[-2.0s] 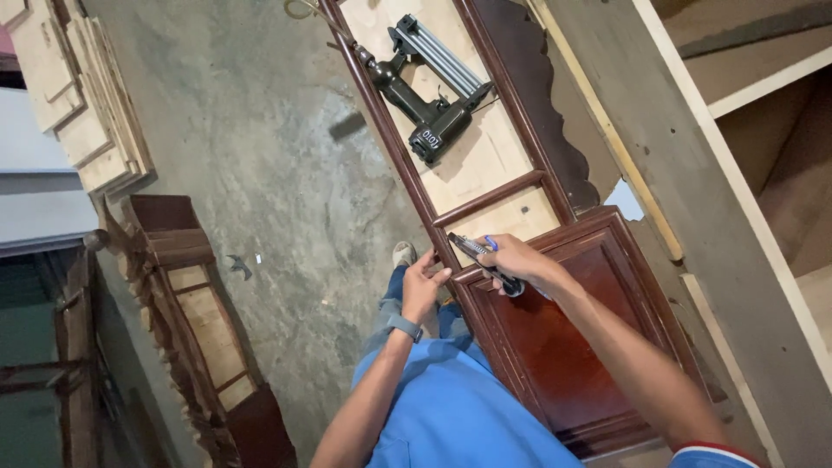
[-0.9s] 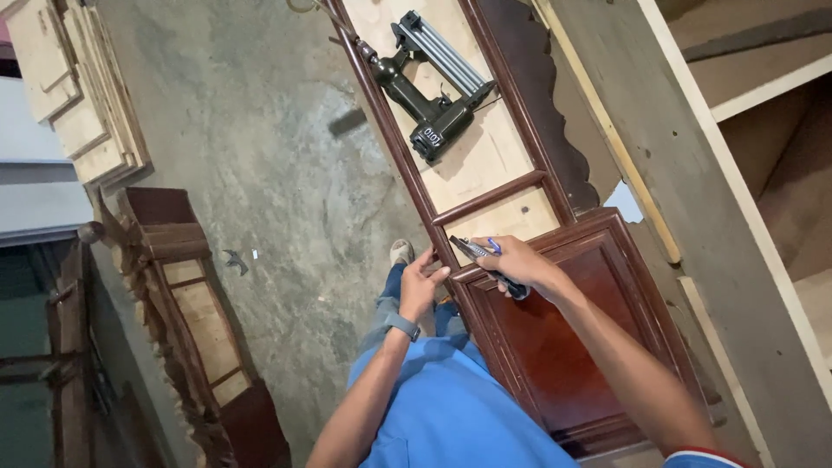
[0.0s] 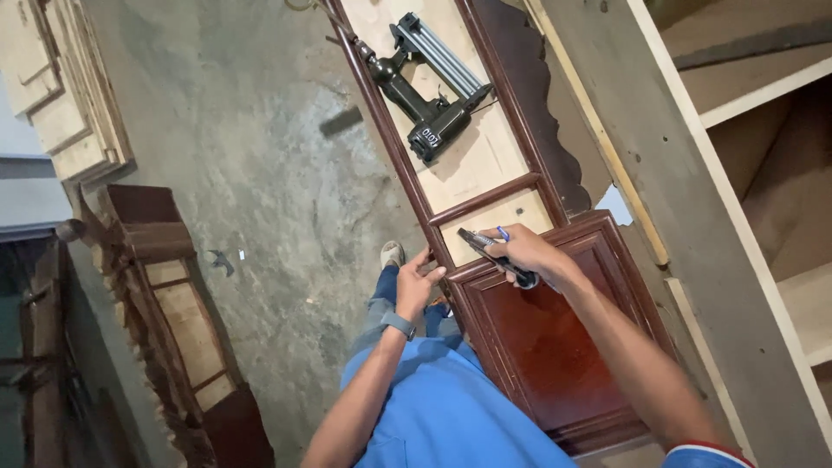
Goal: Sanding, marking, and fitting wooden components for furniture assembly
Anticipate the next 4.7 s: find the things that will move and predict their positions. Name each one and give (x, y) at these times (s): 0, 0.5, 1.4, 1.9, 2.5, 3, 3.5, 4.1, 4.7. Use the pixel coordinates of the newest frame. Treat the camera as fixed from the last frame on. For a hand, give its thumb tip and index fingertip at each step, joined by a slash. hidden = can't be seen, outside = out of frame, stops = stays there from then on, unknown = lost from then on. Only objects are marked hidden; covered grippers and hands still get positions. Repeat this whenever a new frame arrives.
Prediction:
small plywood panel: (497, 220) (497, 220) (497, 220) (497, 220) (497, 220) (497, 220) (497, 220) (492, 233) (501, 175)
utility knife: (498, 257) (503, 251) (555, 222) (544, 224) (543, 224) (544, 227) (540, 223) (544, 233) (554, 327)
blue ballpoint pen: (504, 235) (505, 226) (559, 217) (550, 210) (554, 209) (557, 213) (550, 217) (548, 229) (560, 336)
left hand: (444, 267)/(428, 246) (444, 267)/(429, 243) (443, 270)/(420, 235) (443, 267)/(421, 235) (443, 268)/(421, 237) (445, 257)/(423, 220) (509, 205)/(550, 182) (522, 206)/(542, 195) (471, 94)/(468, 84)
right hand: (489, 251)/(479, 237) (496, 244)/(482, 232) (554, 226)/(551, 213) (561, 225)/(555, 218) (556, 221)/(555, 218) (560, 228)/(555, 228) (557, 232)/(561, 229) (555, 256)/(562, 253) (559, 338)/(564, 336)

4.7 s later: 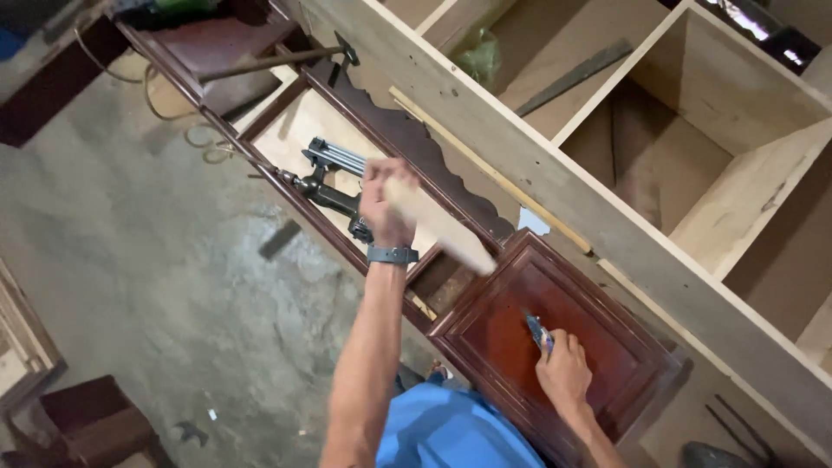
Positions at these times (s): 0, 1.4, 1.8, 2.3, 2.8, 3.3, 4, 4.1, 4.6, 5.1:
small plywood panel: (439, 226) (434, 336) (441, 387) (446, 382) (442, 370) (441, 399) (446, 408) (445, 407) (461, 392) (460, 384)
utility knife: (538, 335) (552, 353) stops
blue ballpoint pen: (547, 342) (506, 310) (506, 314) (501, 319) (479, 345) (478, 360) (477, 367) (476, 367) (492, 362) (489, 359)
left hand: (392, 177)/(388, 171) (394, 311)/(398, 270) (432, 322)/(443, 284) (426, 319)/(423, 294) (415, 308)/(416, 297) (402, 334)/(407, 323) (402, 324)/(409, 311) (405, 319)/(405, 307) (427, 321)/(417, 295) (428, 317)/(417, 293)
right hand: (547, 344)/(551, 341) (479, 298)/(474, 272) (472, 311)/(465, 293) (471, 311)/(470, 278) (444, 348)/(445, 333) (436, 364)/(436, 348) (439, 358)/(443, 356) (435, 358)/(440, 356) (454, 348)/(458, 348) (454, 346)/(456, 343)

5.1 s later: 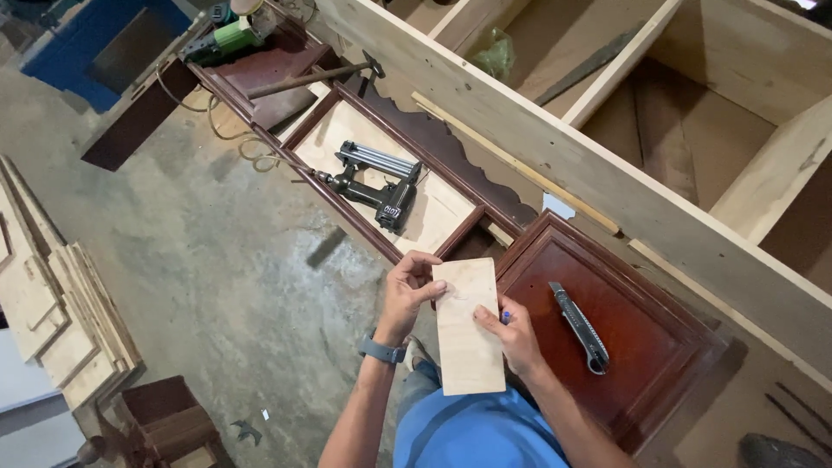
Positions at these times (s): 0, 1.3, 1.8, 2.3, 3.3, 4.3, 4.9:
small plywood panel: (469, 326) (473, 251) (472, 252) (397, 317) (140, 335) (3, 229) outside
blue ballpoint pen: (504, 316) (507, 329) (515, 343) (426, 313) (157, 319) (41, 225) (31, 213)
left hand: (447, 282)/(437, 261) (464, 297)/(461, 251) (467, 298)/(461, 255) (361, 317)/(335, 278) (86, 294)/(106, 305) outside outside
right hand: (470, 304)/(473, 303) (489, 286)/(479, 297) (495, 305)/(486, 312) (399, 320)/(397, 309) (130, 328)/(151, 327) (19, 225)/(32, 230) (2, 214)/(33, 215)

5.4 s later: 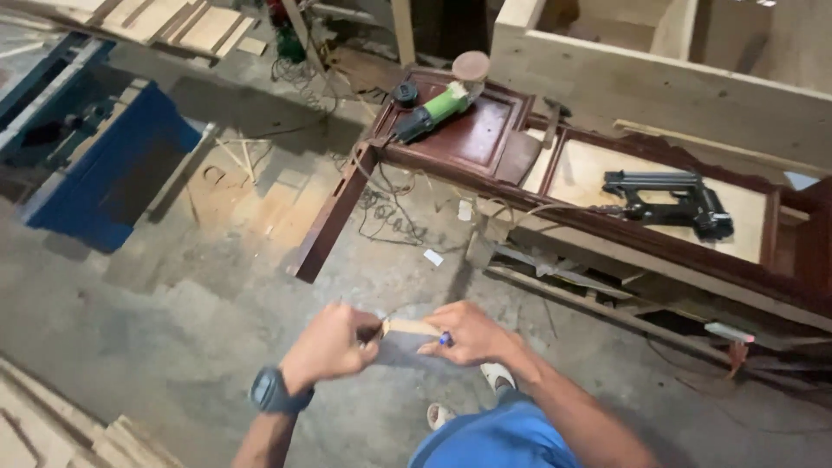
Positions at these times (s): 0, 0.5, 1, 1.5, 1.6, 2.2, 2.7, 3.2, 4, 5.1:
small plywood panel: (411, 343) (421, 331) (434, 328) (495, 279) (504, 274) (610, 270) (680, 268) (797, 273) (810, 281) (812, 284)
blue ballpoint pen: (446, 339) (452, 327) (465, 320) (536, 289) (554, 285) (772, 235) hidden hidden (787, 252) (787, 252)
left hand: (367, 348)/(355, 346) (383, 329)/(372, 336) (367, 305)/(385, 287) (474, 266)/(479, 274) (482, 262)/(487, 272) unknown
right hand: (417, 351)/(439, 342) (422, 338)/(446, 330) (440, 327)/(448, 325) (527, 273)/(525, 284) (547, 267)/(538, 277) (765, 246)/(765, 240) outside outside outside outside

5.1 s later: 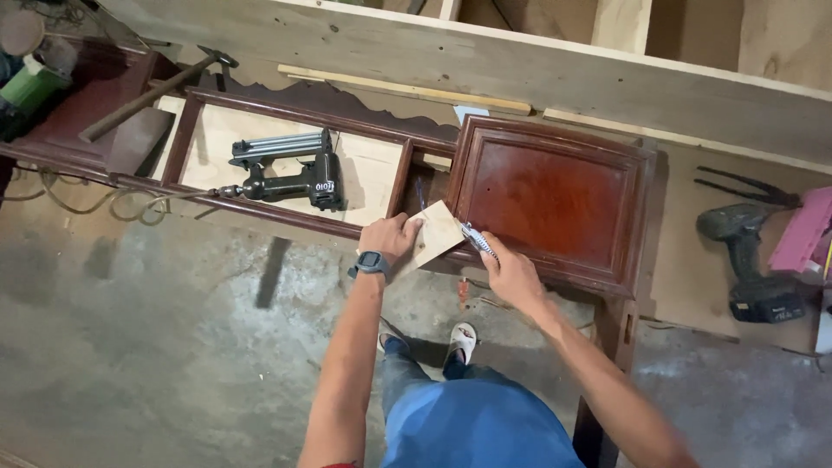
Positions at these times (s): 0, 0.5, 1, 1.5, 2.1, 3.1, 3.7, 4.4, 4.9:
small plywood panel: (430, 237) (438, 250) (423, 268) (412, 288) (279, 332) (74, 145) (211, 45) (238, 56) (244, 64)
utility knife: (480, 242) (478, 238) (537, 214) (549, 217) (549, 217) (549, 217) (549, 217) hidden hidden
wooden-handled hammer: (153, 96) (153, 96) (153, 96) (153, 96) (153, 96) (160, 101) (280, 101) outside (208, 13)
left hand: (418, 220)/(404, 231) (427, 234)/(412, 239) (390, 250)/(401, 260) (377, 270)/(399, 278) (267, 342)/(260, 335) (84, 162)/(54, 151) (209, 52)/(195, 40) (216, 41)/(228, 35) (222, 41)/(233, 41)
right hand: (485, 255)/(482, 237) (483, 246)/(479, 235) (535, 233)/(545, 216) (434, 298)/(427, 268) (319, 274)/(320, 261) (176, 102)/(180, 112) (287, 147)/(288, 150) (206, 29)/(228, 26) (222, 34)/(243, 34)

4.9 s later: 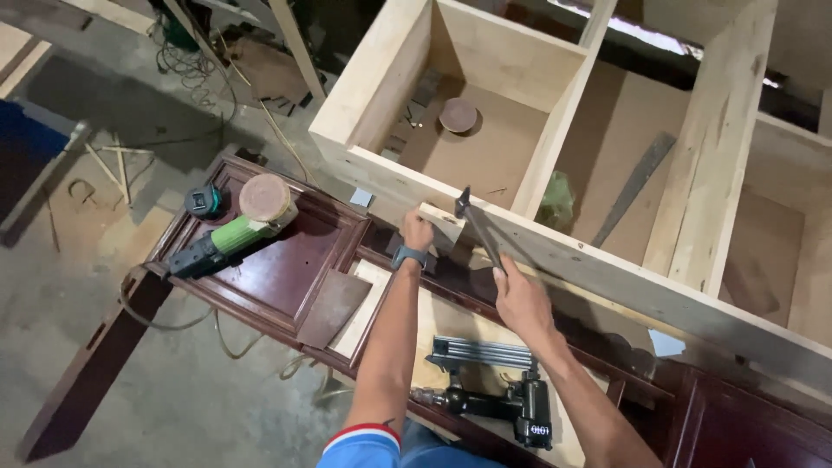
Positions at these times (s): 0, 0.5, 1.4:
wooden-handled hammer: (484, 237) (488, 235) (458, 220)
right hand: (497, 265)/(500, 251) (494, 275)/(497, 256) (472, 254)/(476, 242)

